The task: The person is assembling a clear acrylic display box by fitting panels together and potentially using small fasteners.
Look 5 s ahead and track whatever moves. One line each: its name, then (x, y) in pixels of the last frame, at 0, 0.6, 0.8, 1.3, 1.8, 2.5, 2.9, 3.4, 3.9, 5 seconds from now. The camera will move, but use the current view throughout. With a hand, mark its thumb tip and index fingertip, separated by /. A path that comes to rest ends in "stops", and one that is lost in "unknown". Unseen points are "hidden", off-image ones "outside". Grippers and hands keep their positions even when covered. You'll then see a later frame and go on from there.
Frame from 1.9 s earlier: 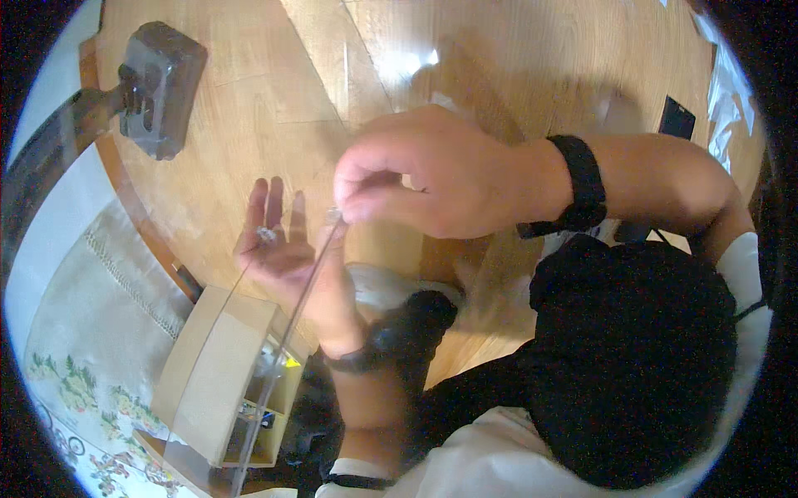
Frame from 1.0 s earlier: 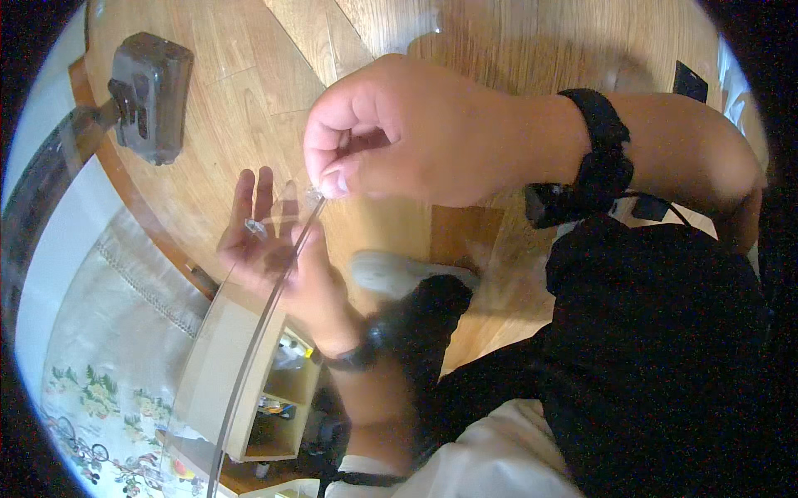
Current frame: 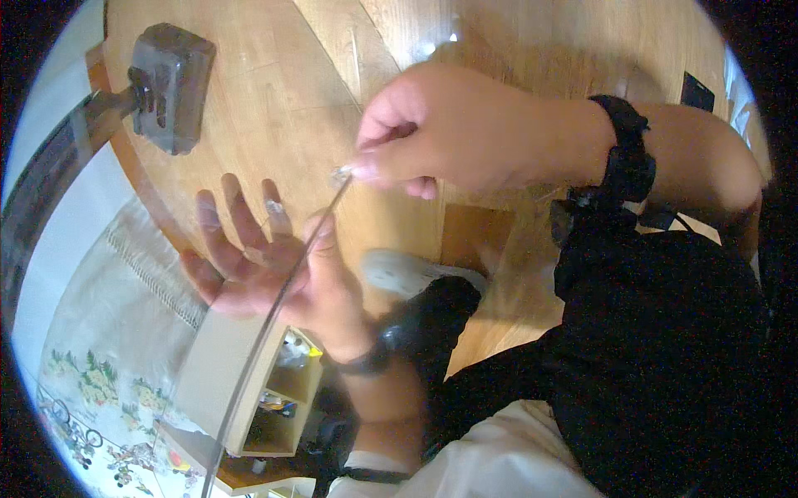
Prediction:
clear acrylic display box: (224, 205) (109, 251) (128, 196) (30, 164) hidden hidden (316, 59) (361, 113) (338, 128) hidden
small clear plastic fastener: hidden hidden hidden hidden hidden (407, 115) (443, 147) (450, 162) (427, 149) (286, 197)
left hand: (325, 213)/(181, 255) (288, 352)/(159, 404) (260, 435)/(203, 497) (254, 478)/(155, 447) (283, 460)/(166, 422) (239, 415)/(110, 444) (392, 178)/(285, 94) (436, 198)/(397, 159) (423, 201)/(359, 167) unknown
right hand: (364, 177)/(387, 181) (463, 143)/(467, 137) (493, 101)/(496, 98) outside outside (413, 99)/(406, 91) (452, 140)/(447, 130) (453, 160)/(455, 150) (432, 146)/(431, 141) (311, 195)/(303, 184)

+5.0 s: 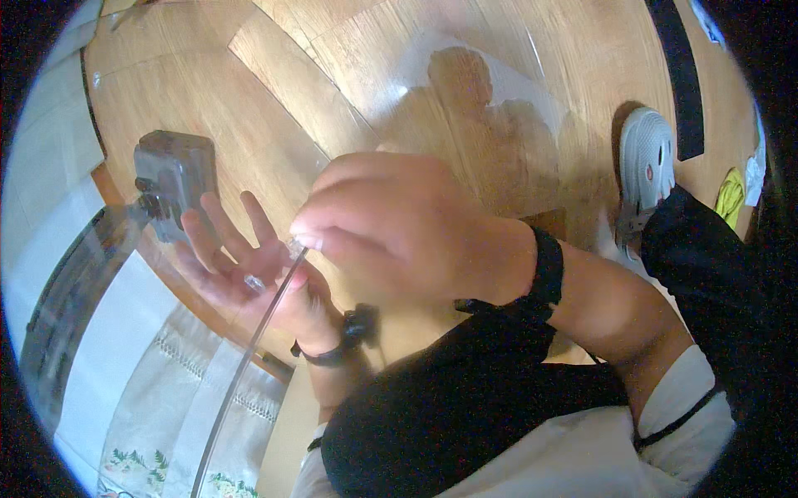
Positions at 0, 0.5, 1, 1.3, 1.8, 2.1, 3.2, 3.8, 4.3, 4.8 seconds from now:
clear acrylic display box: hidden (210, 216) (137, 223) (79, 244) (68, 246) (95, 256) (187, 246) (207, 283) stops
small clear acrylic side panel: (474, 124) (474, 124) (474, 124) (474, 124) (474, 124) (474, 124) (474, 124) (474, 124) (465, 49) hidden
small clear plastic fastener: (297, 247) (287, 250) (288, 272) (294, 268) (289, 296) hidden hidden hidden hidden hidden
right hand: (323, 238)/(310, 228) (319, 266)/(283, 237) (351, 281)/(300, 251) (400, 234)/(370, 197) (469, 171)/(440, 138) (456, 76)/(398, 6) unknown

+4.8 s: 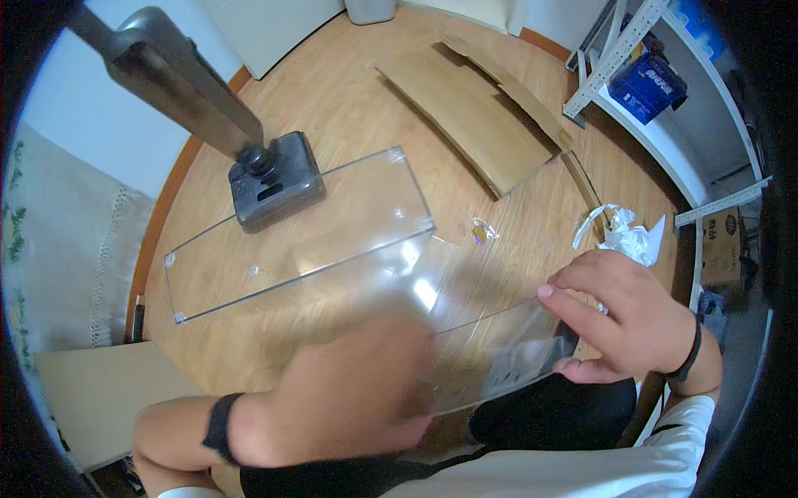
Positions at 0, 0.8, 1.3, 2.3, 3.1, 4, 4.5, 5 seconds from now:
clear acrylic display box: (305, 255) (319, 245) (319, 246) (319, 251) (328, 295) (307, 309) (327, 315) (331, 305)
small clear acrylic side panel: (486, 361) (418, 211) (423, 204) (380, 256) (387, 280) (440, 293) (445, 293) (453, 287)
left hand: (417, 420)/(425, 341) (200, 330)/(174, 241) (198, 330)/(172, 251) (300, 282)/(272, 164) (312, 329)/(329, 222) (424, 361)/(403, 229) (421, 356)/(411, 238) (423, 349)/(422, 239)
right hand: (566, 363)/(546, 292) (436, 252)/(414, 108) (433, 249)/(408, 118) (566, 263)/(567, 260) (554, 260)/(553, 251) (549, 255)/(549, 252) (555, 255)/(555, 253) (567, 204)/(566, 206)

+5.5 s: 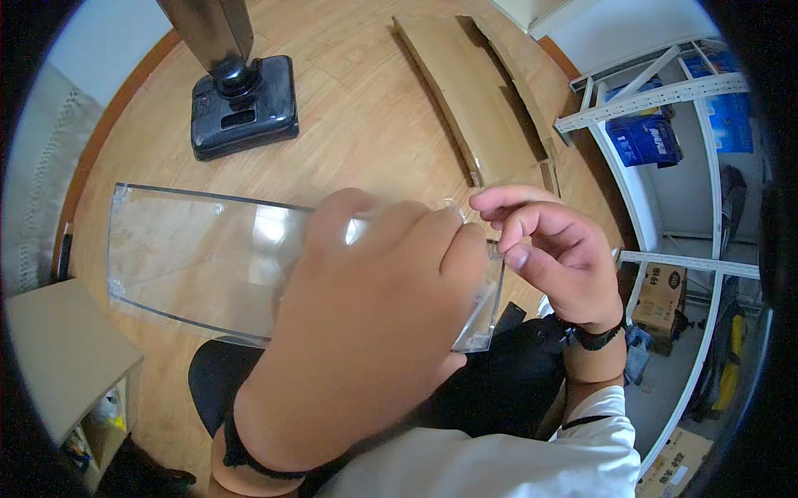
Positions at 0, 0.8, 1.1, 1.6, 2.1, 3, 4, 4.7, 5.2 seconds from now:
clear acrylic display box: (299, 271) (347, 273) (408, 273) (425, 273) (430, 278) (320, 276) (340, 288) (325, 283) (321, 277)
small clear acrylic side panel: (486, 296) (490, 299) (463, 288) (435, 273) (445, 272) (489, 294) stops
small clear plastic fastener: (497, 251) (482, 234) (461, 227) (422, 214) (426, 223) (499, 248) (494, 246) (492, 246) (497, 251)
left hand: (440, 354)/(472, 249) (438, 335)/(485, 244) (384, 327)/(460, 219) (435, 348)/(377, 177) (439, 351)/(387, 184) (448, 344)/(486, 241) (447, 348)/(499, 224) (408, 342)/(492, 235) (394, 328)/(460, 230)
right hand: (513, 256)/(510, 255) (490, 242)/(480, 227) (551, 207)/(548, 205) (480, 254)/(480, 250) (482, 249)/(480, 247) (498, 347)/(502, 340) (500, 342)/(506, 333) (505, 342)/(513, 327) (488, 330)/(507, 237)

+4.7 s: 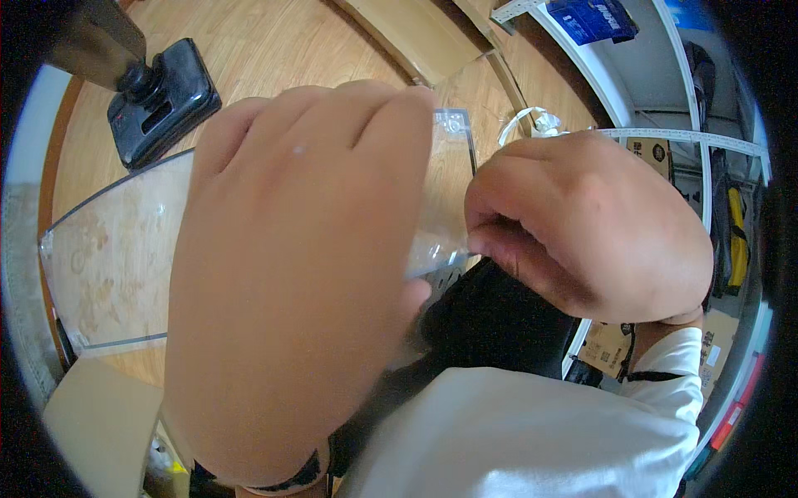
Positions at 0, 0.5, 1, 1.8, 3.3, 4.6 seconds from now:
clear acrylic display box: (262, 230) (264, 227) (306, 199) (274, 185) (292, 88) (272, 148)
small clear acrylic side panel: (464, 187) (473, 191) (435, 190) hidden hidden hidden
left hand: (390, 270)/(448, 104) (368, 258)/(406, 111) (321, 271)/(361, 110) (222, 259)/(108, 173) (306, 274)/(163, 272) (385, 280)/(215, 247)
right hand: (506, 241)/(511, 220) (482, 231)/(472, 118) (560, 121)/(555, 96) (480, 165)/(476, 159) (476, 167)/(475, 166) (258, 285)/(247, 273)

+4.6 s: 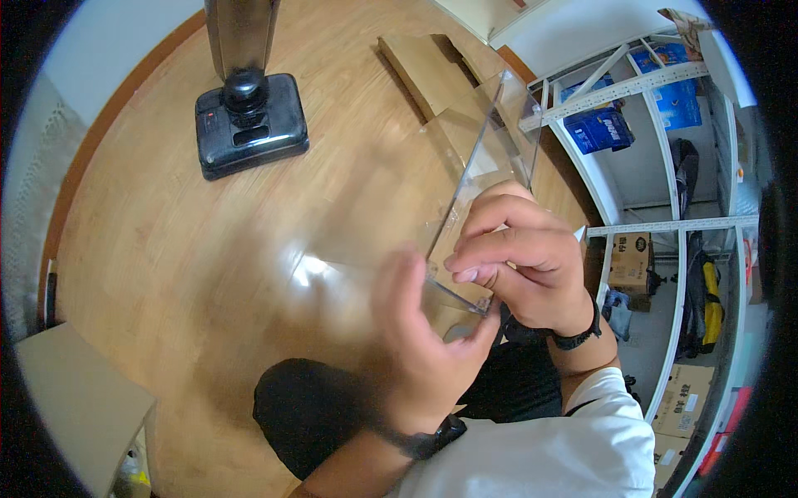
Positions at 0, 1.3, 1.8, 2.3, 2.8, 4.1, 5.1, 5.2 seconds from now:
clear acrylic display box: (455, 205) (433, 218) (442, 223) (462, 183) (360, 168) (463, 182) (468, 217) (469, 219)
small clear plastic fastener: (448, 269) (460, 268) (452, 252) hidden hidden (400, 249) (443, 234) (446, 233)
small clear plastic fastener: hidden hidden hidden hidden hidden (518, 206) (500, 271) (500, 272)
left hand: (488, 299)/(418, 254) (499, 293)/(443, 251) (499, 289)/(435, 247) (418, 269)/(358, 236) (308, 252)/(284, 201) (455, 268)/(359, 231) (498, 270)/(437, 215) (496, 270)/(440, 214)
right hand: (462, 277)/(461, 268) (474, 268)/(474, 238) (464, 238)/(462, 215) (540, 213)/(542, 216) (479, 234)/(478, 229) (513, 208)/(513, 210) (528, 265)/(524, 248) (527, 265)/(524, 248)

